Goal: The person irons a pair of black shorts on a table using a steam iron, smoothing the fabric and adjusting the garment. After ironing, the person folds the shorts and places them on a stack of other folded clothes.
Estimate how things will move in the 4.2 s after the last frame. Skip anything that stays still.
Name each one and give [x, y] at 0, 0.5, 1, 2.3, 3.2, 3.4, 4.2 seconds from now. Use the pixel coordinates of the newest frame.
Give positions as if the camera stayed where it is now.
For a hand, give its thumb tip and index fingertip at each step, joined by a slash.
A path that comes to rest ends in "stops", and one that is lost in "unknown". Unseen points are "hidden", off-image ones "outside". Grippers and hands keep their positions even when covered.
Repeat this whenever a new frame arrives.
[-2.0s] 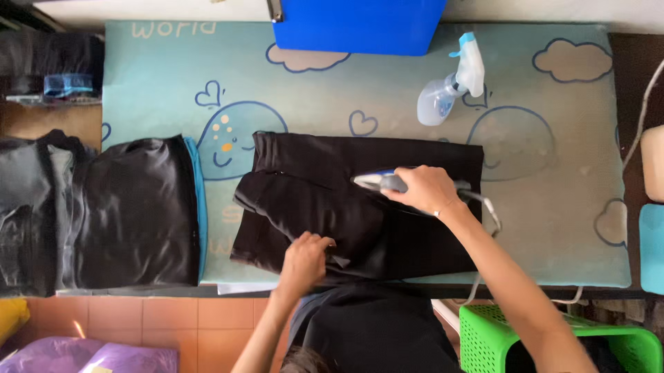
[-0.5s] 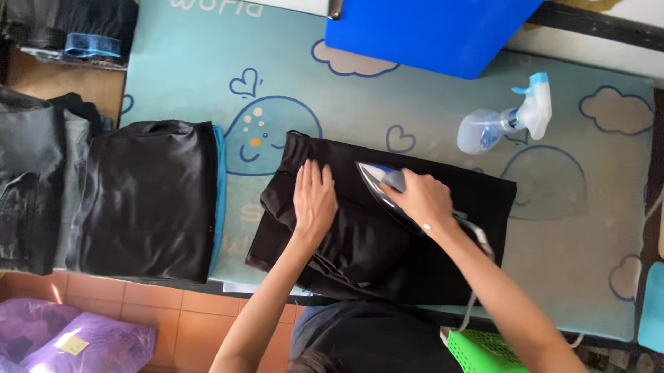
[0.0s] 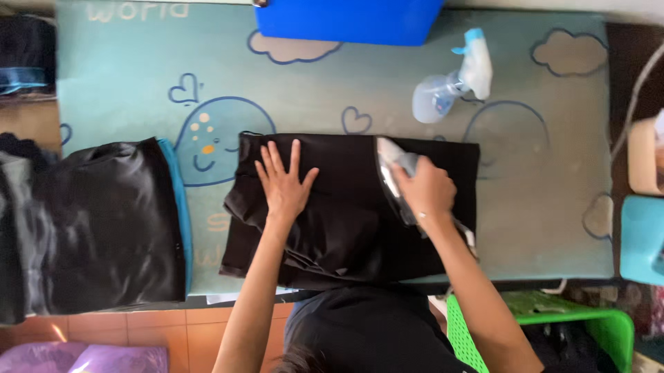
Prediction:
gray steam iron: [399, 178] [447, 192] [443, 183] [556, 160] [543, 165] stops
left hand: [318, 171]/[294, 141] [317, 170]/[302, 143] [345, 165]/[321, 136] [366, 191]/[364, 170] [294, 246]/[311, 221] [304, 206]/[309, 203] [287, 174]/[292, 158]
right hand: [393, 168]/[418, 176] [443, 172]/[462, 183] [441, 167]/[457, 179] [561, 160]/[563, 168] [357, 249]/[367, 238] [375, 214]/[375, 205] [315, 250]/[321, 240]

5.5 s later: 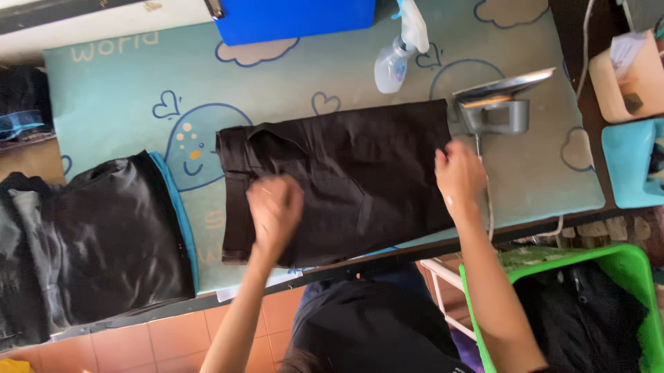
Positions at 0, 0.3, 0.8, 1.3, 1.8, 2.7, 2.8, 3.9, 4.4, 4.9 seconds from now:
gray steam iron: [498, 104] [498, 104] [498, 104] [498, 104] [496, 95] [435, 146] [436, 149] [318, 148] [353, 137] [407, 149]
left hand: [297, 186]/[291, 189] [338, 258]/[335, 254] [346, 226]/[335, 220] [370, 167]/[355, 135] [360, 163]/[345, 137] [344, 154]/[316, 130] [344, 155]/[317, 130] [276, 149]/[263, 128] [293, 147]/[264, 131] [314, 145]/[288, 122]
right hand: [440, 153]/[449, 153] [455, 206]/[469, 204] [428, 181]/[436, 169] [407, 151]/[418, 130] [492, 109]/[521, 109] [435, 124]/[454, 133] [434, 124]/[454, 132] [297, 141]/[318, 133] [345, 128]/[369, 125] [404, 131]/[426, 136]

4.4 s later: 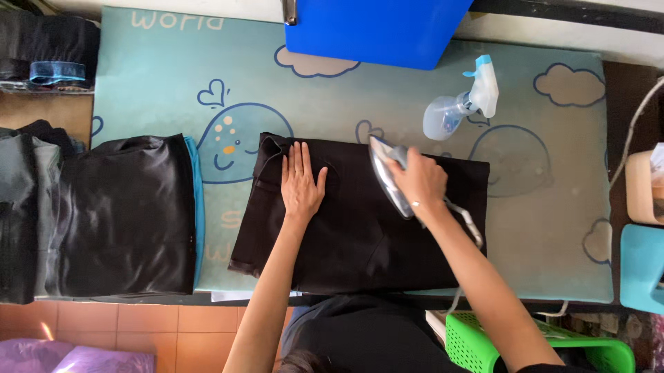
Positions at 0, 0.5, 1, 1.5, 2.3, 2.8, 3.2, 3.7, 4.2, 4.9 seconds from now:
gray steam iron: [396, 178] [445, 204] [464, 204] [413, 254] [381, 234] [355, 256] [308, 264] [295, 265] [333, 212] [328, 209]
left hand: [328, 166]/[305, 144] [350, 171]/[333, 144] [385, 210]/[372, 178] [374, 241]/[364, 213] [364, 274]/[306, 238] [305, 263]/[282, 244] [254, 241]/[244, 249] [248, 250]/[234, 242] [318, 283]/[306, 247] [309, 271]/[306, 243]
right hand: [386, 163]/[410, 166] [443, 182]/[462, 192] [465, 188]/[482, 200] [399, 243]/[419, 243] [363, 231]/[374, 215] [336, 253]/[349, 236] [290, 267]/[303, 250] [280, 265]/[299, 251] [316, 216]/[325, 196] [312, 214]/[324, 195]

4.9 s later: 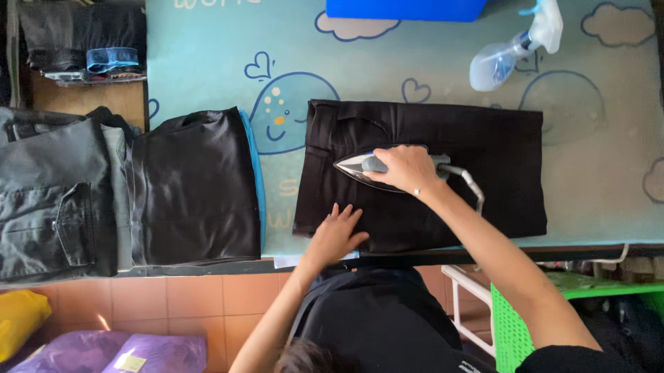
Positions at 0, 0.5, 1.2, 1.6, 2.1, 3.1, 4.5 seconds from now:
black shorts: [423, 176] [423, 176] [423, 176] [423, 176] [423, 176] [420, 180] [399, 171]
gray steam iron: [386, 170] [377, 136] [441, 169] [479, 191] [549, 172] [608, 162] [608, 162]
left hand: [369, 234]/[361, 210] [361, 153]/[339, 119] [355, 152]/[339, 119] [417, 189]/[410, 160] [416, 189]/[409, 160] [342, 136]/[345, 100] [333, 252]/[337, 214]
right hand: [370, 177]/[379, 158] [366, 117]/[385, 121] [439, 148]/[460, 158] [480, 176]/[504, 182] [557, 155]/[577, 171] [503, 125]/[511, 102] [512, 239]/[499, 238]

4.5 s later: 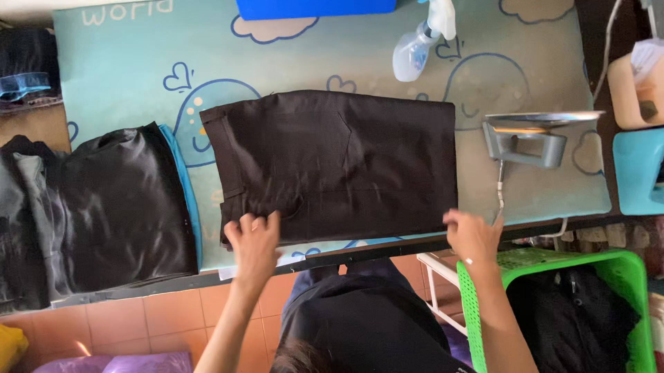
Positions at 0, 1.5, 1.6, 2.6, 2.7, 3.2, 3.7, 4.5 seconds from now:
gray steam iron: [531, 138] [527, 127] [518, 119] [466, 145] [444, 147] [373, 126] [431, 175] [383, 210]
left hand: [276, 256]/[273, 218] [299, 224]/[311, 233] [311, 227]/[319, 246] [362, 185]/[349, 154] [360, 193]/[351, 162] [363, 199]/[346, 170] [353, 231]/[338, 196] [282, 229]/[267, 167]
right hand: [454, 224]/[443, 224] [525, 143]/[544, 142] [514, 135]/[532, 135] [462, 120]/[485, 127] [442, 126]/[464, 133] [353, 104]/[371, 104] [421, 166]/[438, 155] [369, 214]/[376, 192]

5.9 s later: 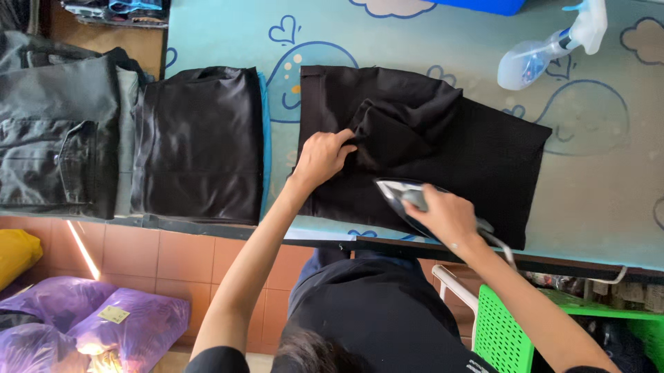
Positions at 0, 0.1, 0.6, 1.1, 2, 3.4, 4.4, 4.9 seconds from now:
gray steam iron: [420, 207] [425, 206] [455, 212] [469, 160] [460, 118] [620, 150] [620, 150] [606, 150]
left hand: [352, 150]/[351, 140] [352, 153]/[351, 144] [355, 211]/[350, 209] [403, 150]/[402, 138] [416, 173]/[418, 153] [470, 134]/[475, 130] [367, 214]/[372, 176] [343, 194]/[342, 168]
right hand: [407, 207]/[425, 196] [413, 203]/[433, 193] [450, 206]/[474, 214] [465, 140]/[484, 151] [450, 98]/[467, 107] [501, 183]/[478, 178] [492, 219]/[514, 214] [590, 159]/[603, 167]

